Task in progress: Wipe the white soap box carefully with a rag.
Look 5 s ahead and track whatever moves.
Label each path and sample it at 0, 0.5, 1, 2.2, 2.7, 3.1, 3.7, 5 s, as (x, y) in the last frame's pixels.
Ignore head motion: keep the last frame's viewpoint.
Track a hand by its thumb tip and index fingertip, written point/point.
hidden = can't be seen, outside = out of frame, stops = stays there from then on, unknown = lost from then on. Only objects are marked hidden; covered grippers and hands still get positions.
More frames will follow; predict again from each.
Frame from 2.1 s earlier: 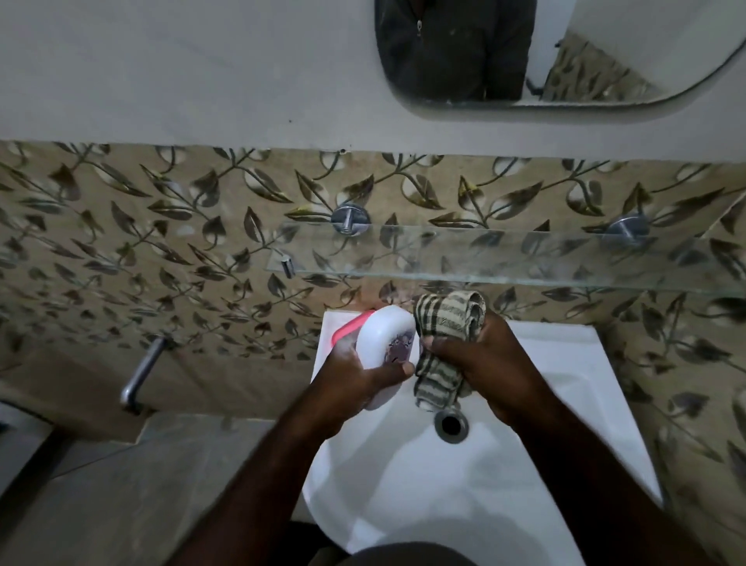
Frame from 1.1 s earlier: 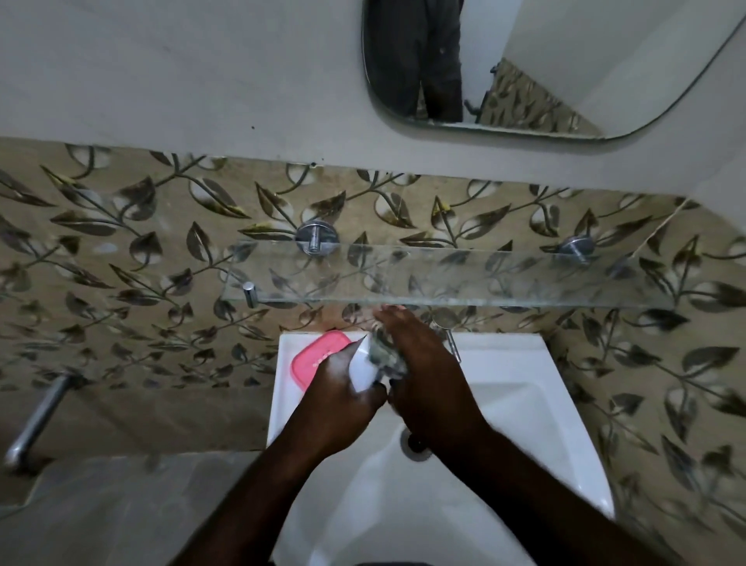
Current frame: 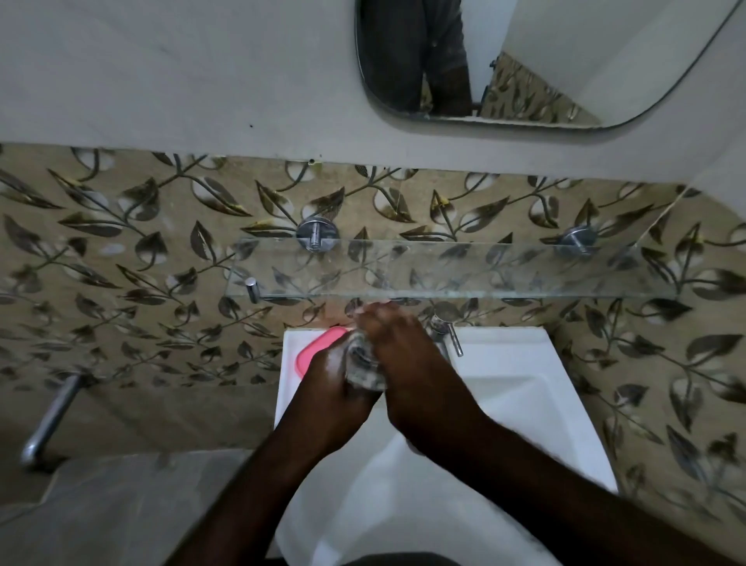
white soap box with floral print: (350, 356) (359, 374) hidden (377, 373) (358, 369) (370, 383) (398, 322) (372, 366)
checkered rag: (365, 364) (370, 347) (349, 378) (410, 360) (372, 369) (376, 366) (358, 372) (419, 400)
left hand: (373, 371)/(391, 354) (375, 374)/(394, 348) (371, 368)/(382, 359) (397, 401)/(388, 368) (379, 383)/(389, 378) (386, 380)/(412, 364) (379, 377)/(393, 377) (384, 408)/(381, 368)
right hand: (402, 361)/(369, 314) (391, 358)/(374, 309) (392, 385)/(356, 330) (422, 365)/(387, 339) (406, 380)/(369, 332) (413, 388)/(383, 324) (394, 394)/(376, 345) (412, 368)/(388, 332)

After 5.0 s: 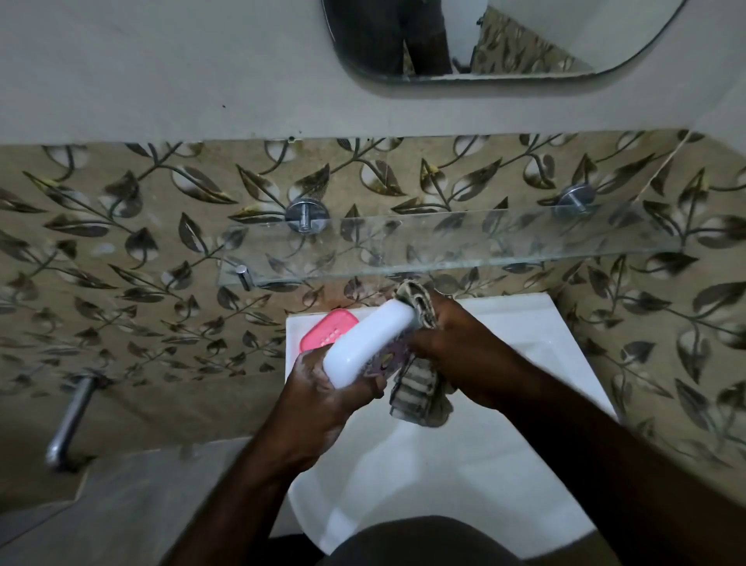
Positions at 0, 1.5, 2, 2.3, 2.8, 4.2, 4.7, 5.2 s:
white soap box with floral print: (371, 343) hidden (410, 366) (402, 382) (391, 370) (372, 346) (390, 366) (394, 372)
checkered rag: (420, 373) (435, 386) (452, 352) (438, 358) (471, 431) (397, 398) (430, 364) (444, 399)
left hand: (385, 384)/(380, 345) (446, 397)/(465, 379) (437, 383)/(427, 309) (417, 394)/(425, 310) (433, 360)/(413, 328) (340, 316)/(405, 332) (383, 314)/(416, 311) (370, 315)/(415, 318)
right hand: (411, 342)/(383, 308) (479, 389)/(432, 334) (466, 376)/(439, 306) (448, 379)/(407, 328) (456, 400)/(416, 352) (439, 411)/(383, 388) (464, 388)/(422, 339) (440, 379)/(411, 351)

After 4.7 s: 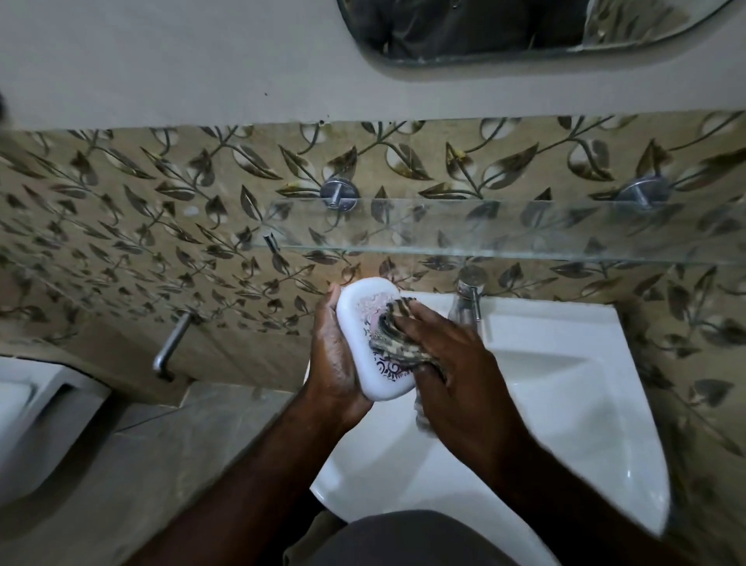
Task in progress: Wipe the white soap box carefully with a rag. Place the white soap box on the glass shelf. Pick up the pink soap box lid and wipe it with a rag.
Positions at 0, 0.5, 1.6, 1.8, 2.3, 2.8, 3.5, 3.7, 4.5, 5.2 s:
white soap box with floral print: (373, 337) (380, 344) (491, 189) (508, 203) (492, 209) stops
pink slotted soap box lid: (383, 297) (383, 297) (383, 297) (383, 297) (383, 297) (383, 297) (367, 297) (377, 300) (371, 378) (382, 360)
checkered rag: (396, 338) (417, 378) (472, 334) (466, 340) (440, 346) (426, 368) (426, 382) (425, 392) (438, 411) (478, 365)
left hand: (354, 283)/(404, 289) (354, 285)/(401, 296) (518, 205)/(474, 195) (527, 212)/(485, 165) (483, 233)/(452, 163) (385, 317)/(385, 306) (372, 335)/(342, 288) (396, 353)/(352, 300) (360, 332)/(390, 343) (361, 321)/(417, 331)
right hand: (425, 368)/(393, 313) (418, 359)/(394, 327) (486, 306)/(464, 297) (477, 311)/(457, 299) (442, 318)/(432, 307) (418, 354)/(415, 342) (417, 363)/(424, 340) (418, 349)/(413, 330) (414, 339)/(412, 365) (452, 340)/(472, 291)

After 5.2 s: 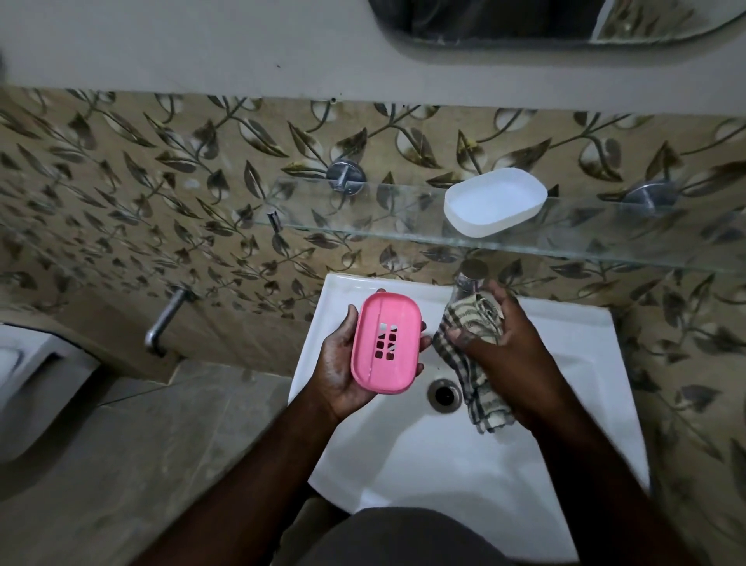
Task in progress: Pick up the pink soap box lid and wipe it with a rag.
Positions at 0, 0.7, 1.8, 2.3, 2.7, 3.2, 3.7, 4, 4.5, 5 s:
pink slotted soap box lid: (386, 342) (356, 311) (304, 290) (325, 288) (324, 276) (317, 276) (323, 266) (321, 265) (314, 259) (314, 270)
checkered rag: (474, 356) (386, 359) (375, 308) (389, 308) (386, 297) (385, 297) (370, 333) (374, 359) (375, 345) (362, 343)
left hand: (360, 305)/(415, 320) (365, 294)/(396, 293) (364, 274)/(405, 286) (370, 281)/(414, 294) (366, 269)/(408, 282) (364, 268)/(410, 290) (348, 258)/(391, 285) (349, 260)/(392, 287) (343, 253)/(384, 275) (347, 258)/(383, 287)
right hand: (451, 330)/(474, 282) (370, 341)/(367, 325) (362, 281)/(366, 268) (374, 281)/(377, 270) (372, 274)/(374, 260) (368, 271)/(370, 261) (373, 340)/(365, 330) (380, 359)/(366, 334) (395, 344)/(375, 324) (368, 350)/(353, 333)

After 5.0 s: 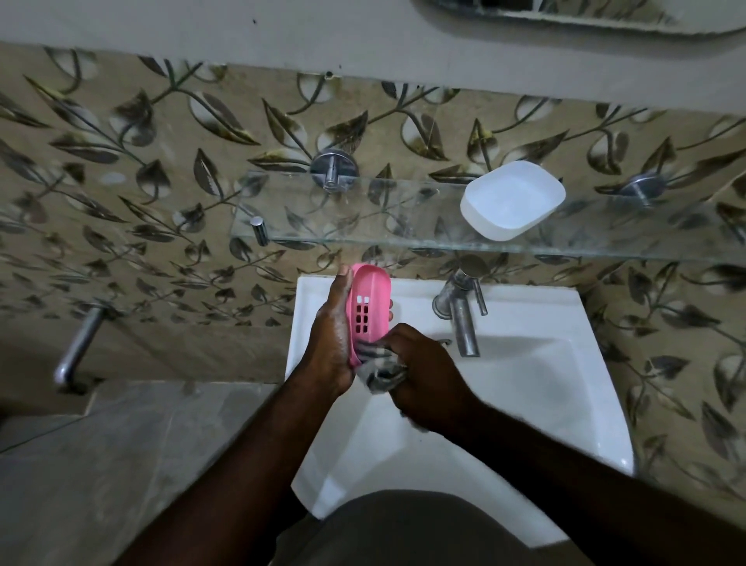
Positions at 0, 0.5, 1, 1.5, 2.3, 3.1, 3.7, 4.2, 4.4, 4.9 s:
pink slotted soap box lid: (368, 313) (374, 303) (368, 297) (369, 310) (369, 319) (372, 309) (372, 322) (363, 312) (361, 313) (353, 316)
checkered rag: (379, 366) (379, 365) (373, 362) (381, 361) (385, 373) (376, 363) (392, 369) (388, 361) (394, 357) (371, 383)
left hand: (353, 271)/(386, 295) (354, 265)/(387, 290) (354, 264)/(378, 283) (357, 270)/(381, 280) (346, 295)/(382, 279) (352, 287)/(383, 273) (358, 296)/(384, 280) (343, 282)/(377, 272) (344, 272)/(380, 281) (323, 283)/(382, 296)
right hand: (386, 373)/(368, 357) (378, 364)/(370, 359) (367, 363)/(358, 355) (386, 365)/(370, 355) (381, 369)/(362, 347) (369, 362)/(362, 348) (385, 363)/(378, 349) (387, 354)/(373, 336) (397, 357)/(382, 345) (363, 376)/(356, 362)

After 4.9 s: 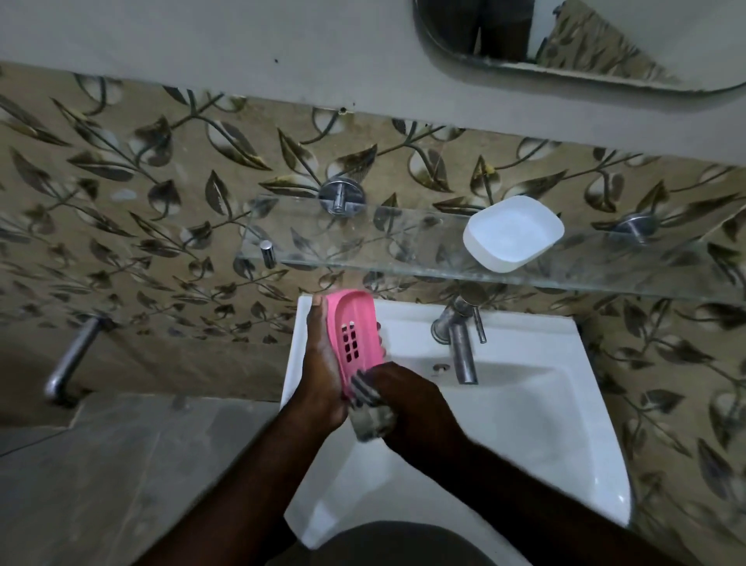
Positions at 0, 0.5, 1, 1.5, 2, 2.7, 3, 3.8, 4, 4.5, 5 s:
pink slotted soap box lid: (354, 341) (355, 336) (347, 343) (348, 350) (348, 356) (354, 374) (367, 386) (364, 380) (369, 380) (376, 366) (393, 331)
checkered rag: (369, 408) (365, 402) (361, 406) (368, 418) (413, 391) (429, 387) (367, 354) (364, 389) (367, 377) (389, 357) (397, 420)
left hand: (327, 307)/(383, 322) (329, 292)/(381, 313) (322, 297)/(365, 318) (324, 304)/(362, 326) (320, 316)/(375, 332) (321, 327)/(383, 345) (343, 325)/(391, 333) (344, 327)/(394, 352) (347, 322)/(393, 346) (361, 309)/(403, 323) (379, 302)/(413, 321)
right hand: (362, 402)/(356, 387) (358, 402)/(347, 394) (357, 402)/(346, 395) (363, 409)/(351, 395) (393, 378)/(399, 381) (412, 366)/(414, 344) (372, 364)/(367, 353) (392, 406)/(362, 385) (398, 400)/(362, 379) (400, 380)/(387, 347) (393, 386)/(392, 382)

